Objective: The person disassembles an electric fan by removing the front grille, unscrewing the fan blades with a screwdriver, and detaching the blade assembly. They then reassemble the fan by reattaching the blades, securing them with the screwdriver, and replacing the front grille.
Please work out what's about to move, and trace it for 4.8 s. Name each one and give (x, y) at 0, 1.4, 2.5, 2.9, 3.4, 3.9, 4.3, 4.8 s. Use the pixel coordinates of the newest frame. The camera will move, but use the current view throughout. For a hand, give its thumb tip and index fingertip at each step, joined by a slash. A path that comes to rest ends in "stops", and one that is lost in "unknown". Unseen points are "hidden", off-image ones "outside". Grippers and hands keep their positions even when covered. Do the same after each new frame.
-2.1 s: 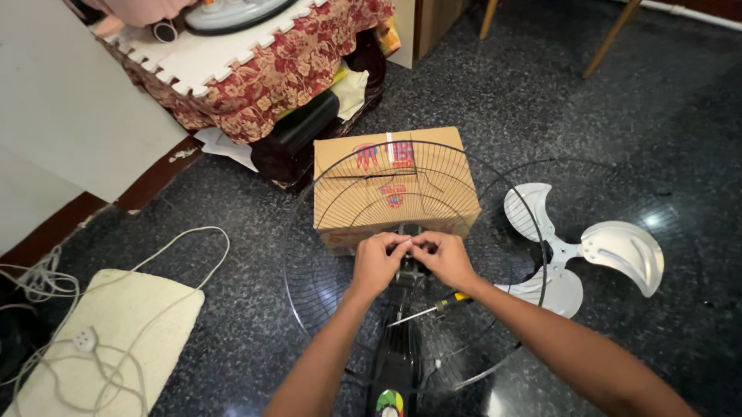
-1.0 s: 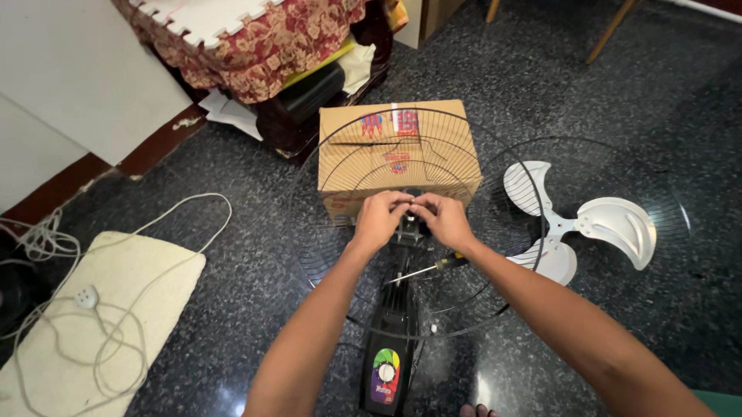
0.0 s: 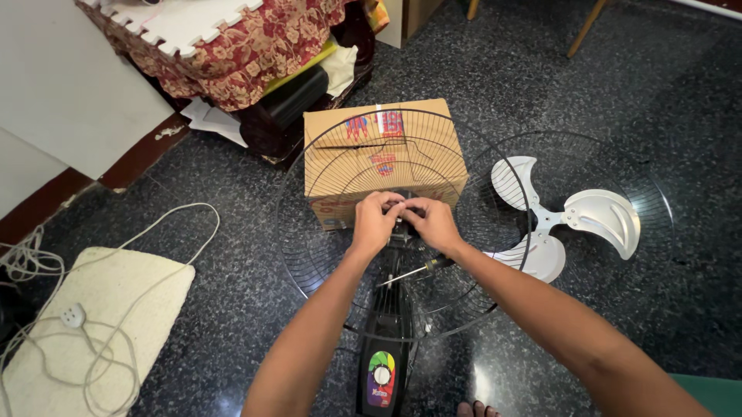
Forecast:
white three-blade fan propeller: (546, 219) (546, 219) (646, 127) (535, 107) (400, 155) (393, 173) (389, 179) (395, 190)
left hand: (401, 206)/(400, 200) (371, 238)/(345, 198) (387, 199)/(380, 186) (423, 174)/(426, 166) (393, 162)/(399, 156) (379, 172)/(391, 178) (379, 181)/(385, 186) (384, 193)/(387, 198)
right hand: (402, 211)/(403, 205) (431, 221)/(432, 188) (640, 188)/(644, 176) (550, 191)/(551, 175) (460, 222)/(442, 212) (432, 200)/(421, 185) (431, 207)/(427, 195) (405, 214)/(405, 199)

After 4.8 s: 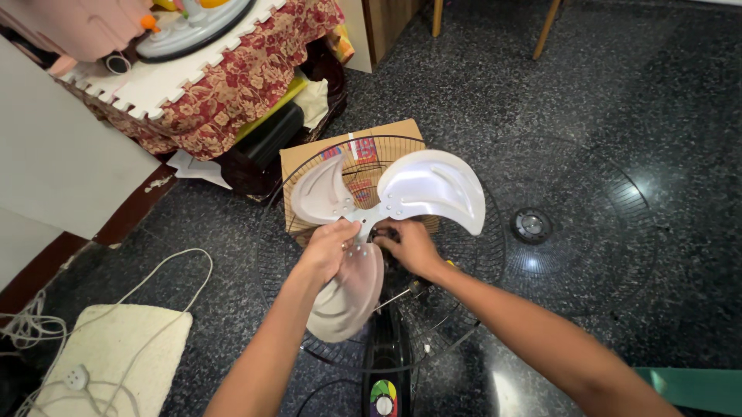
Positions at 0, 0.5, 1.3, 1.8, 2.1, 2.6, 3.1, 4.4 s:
left hand: (358, 223)/(361, 227) (366, 223)/(362, 230) (369, 222)/(367, 227) (366, 222)/(366, 225) (367, 222)/(367, 226) (371, 223)/(369, 229) stops
right hand: (380, 240)/(379, 226) (379, 233)/(379, 227) (420, 294)/(417, 277) (420, 283)/(407, 269) (414, 281)/(403, 263) (413, 284)/(402, 265) (417, 285)/(405, 265) (415, 291)/(408, 261)

